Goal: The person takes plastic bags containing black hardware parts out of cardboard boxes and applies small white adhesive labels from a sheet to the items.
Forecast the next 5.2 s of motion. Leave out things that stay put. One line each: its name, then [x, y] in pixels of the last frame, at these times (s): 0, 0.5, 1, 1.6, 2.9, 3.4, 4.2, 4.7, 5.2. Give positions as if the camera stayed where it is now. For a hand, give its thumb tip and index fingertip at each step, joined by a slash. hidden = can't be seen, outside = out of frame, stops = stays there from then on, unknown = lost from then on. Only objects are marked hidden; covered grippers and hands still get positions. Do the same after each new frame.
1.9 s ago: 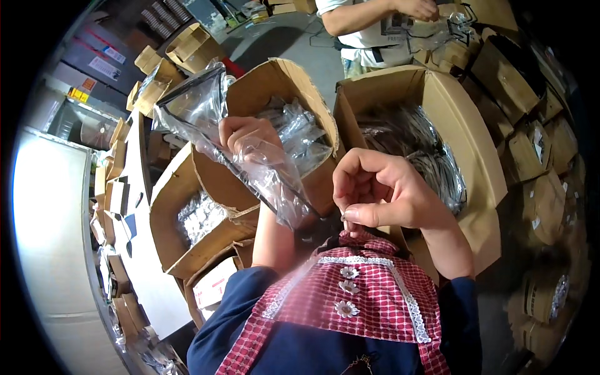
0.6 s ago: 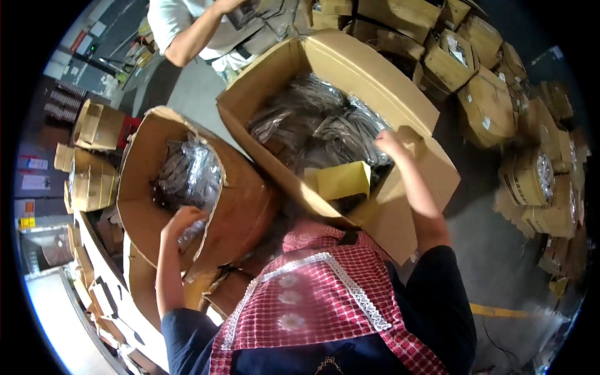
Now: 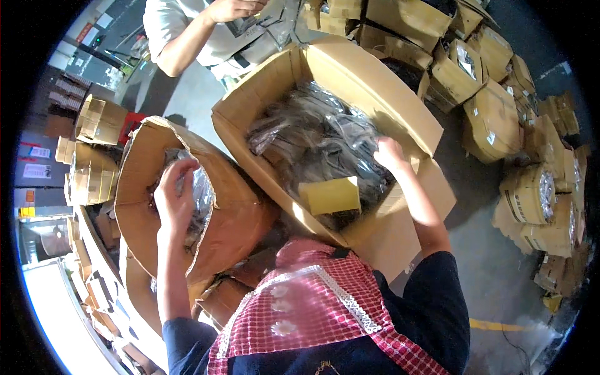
clear plastic bag with black hardware: hidden [296, 214] [284, 187] [254, 170] [284, 166] [287, 170] [282, 183] [214, 164] [180, 203]
white label sheet with yellow backing: [331, 195] [331, 195] [331, 195] [338, 204] [312, 263] [271, 294] [242, 319] [229, 273] [383, 206]
left hand: [189, 171]/[192, 164] [335, 181]/[337, 156] [284, 202]/[289, 196] [256, 182]/[258, 183] [305, 202]/[296, 187] [295, 211]/[299, 199] [283, 230]/[291, 201] [222, 196]/[218, 180] [172, 222]/[172, 209]
right hand: [377, 153]/[377, 147] [343, 172]/[343, 172] [367, 197]/[370, 192] [342, 188]/[344, 179] [328, 186]/[329, 179] [327, 141]/[331, 129] [303, 156]/[318, 140] [251, 234]/[290, 221] [407, 176]/[401, 180]

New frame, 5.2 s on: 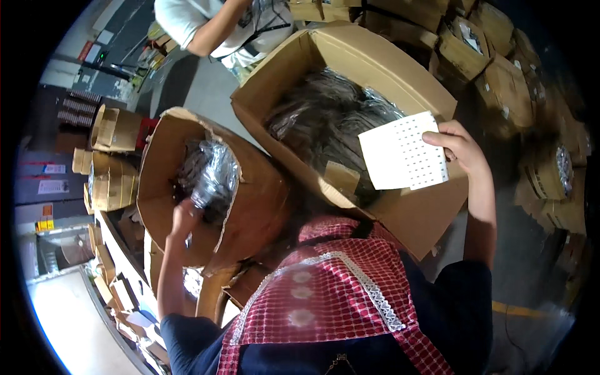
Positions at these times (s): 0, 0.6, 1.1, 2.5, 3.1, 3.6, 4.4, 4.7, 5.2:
clear plastic bag with black hardware: hidden hidden [342, 114] [229, 170] [182, 190] hidden hidden hidden hidden
white label sheet with yellow backing: [403, 152] [395, 151] [401, 123] [387, 139] [392, 129] [360, 144] [350, 174] [364, 182] [382, 152]
left hand: [197, 211]/[197, 199] [351, 160]/[357, 153] [345, 104]/[349, 101] [226, 123]/[235, 121] [179, 149]/[182, 152] [257, 148]/[249, 132] [342, 142]/[339, 141] [354, 145]/[353, 143] [371, 126]/[373, 120]
right hand: [424, 136]/[420, 143] [418, 143]/[426, 149] [413, 132]/[415, 120] [410, 115]/[415, 112] [397, 136]/[405, 125] [377, 151]/[387, 140] [376, 139]/[379, 135] [373, 138]/[372, 113] [429, 130]/[439, 111]

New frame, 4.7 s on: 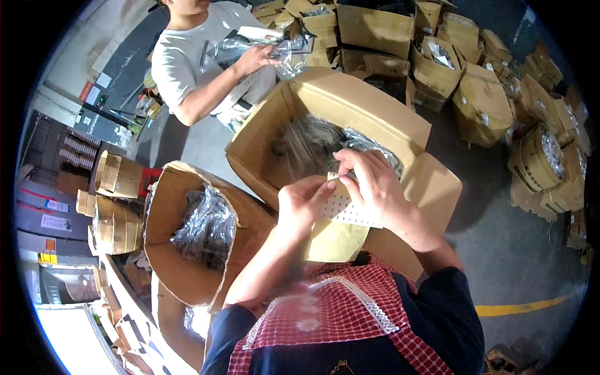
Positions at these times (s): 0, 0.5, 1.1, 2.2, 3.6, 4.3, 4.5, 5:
clear plastic bag with black hardware: hidden hidden hidden [300, 172] [194, 255] [141, 272] [172, 248] [192, 231]
clear plastic bag with black hardware: hidden hidden hidden [355, 144] [205, 223] [192, 246] stops
white label sheet with yellow backing: [342, 216] [362, 187] [345, 215] stops
left hand: [332, 185]/[333, 183] [349, 165]/[351, 160] [367, 160]/[377, 150] [305, 161]/[312, 159] [185, 242]/[190, 248] [126, 267]/[131, 263] [148, 245]/[155, 244] [170, 225]/[171, 221]
right hand: [346, 177]/[341, 156] [398, 159]/[405, 141] [456, 208]/[471, 198] [434, 132]/[446, 110] [338, 144]/[337, 124] [295, 175]/[288, 144] [233, 241]/[226, 230] [243, 230]/[243, 229]

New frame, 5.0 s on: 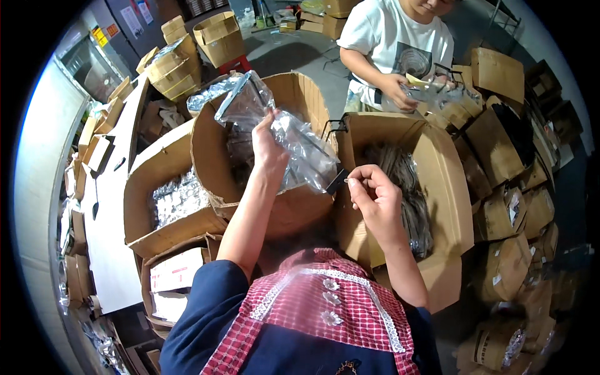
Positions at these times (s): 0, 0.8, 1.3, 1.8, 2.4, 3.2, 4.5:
clear plastic bag with black hardware: [283, 136] [271, 145] [351, 149] [339, 157] hidden hidden hidden
clear plastic bag with black hardware: [323, 150] [323, 150] [318, 158] [251, 118] hidden hidden hidden
white label sheet with yellow backing: [376, 250] [376, 250] [376, 250] [376, 250] [376, 250] [414, 246] [414, 262]
left hand: [271, 111]/[276, 110] [261, 125]/[270, 122] [320, 170]/[313, 150] [263, 92]/[260, 81] [283, 160]/[285, 149] [404, 229]/[421, 216] [405, 240]/[428, 225]
right hand: [350, 182]/[350, 181] [335, 172]/[328, 166] [402, 178]/[393, 181] [388, 153]/[382, 158] [409, 217]/[412, 211] [404, 248]/[410, 240] [431, 241]/[430, 228]

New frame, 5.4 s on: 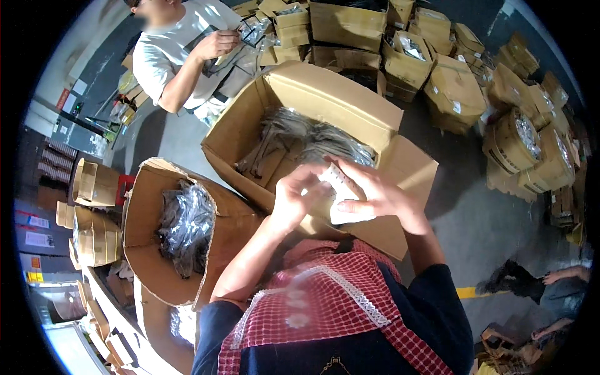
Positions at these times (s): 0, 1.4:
white label sheet with yellow backing: [345, 195] [310, 187]
left hand: [325, 188]/[327, 172] [305, 184]/[308, 177]
right hand: [341, 206]/[332, 158] [336, 166]/[333, 160]

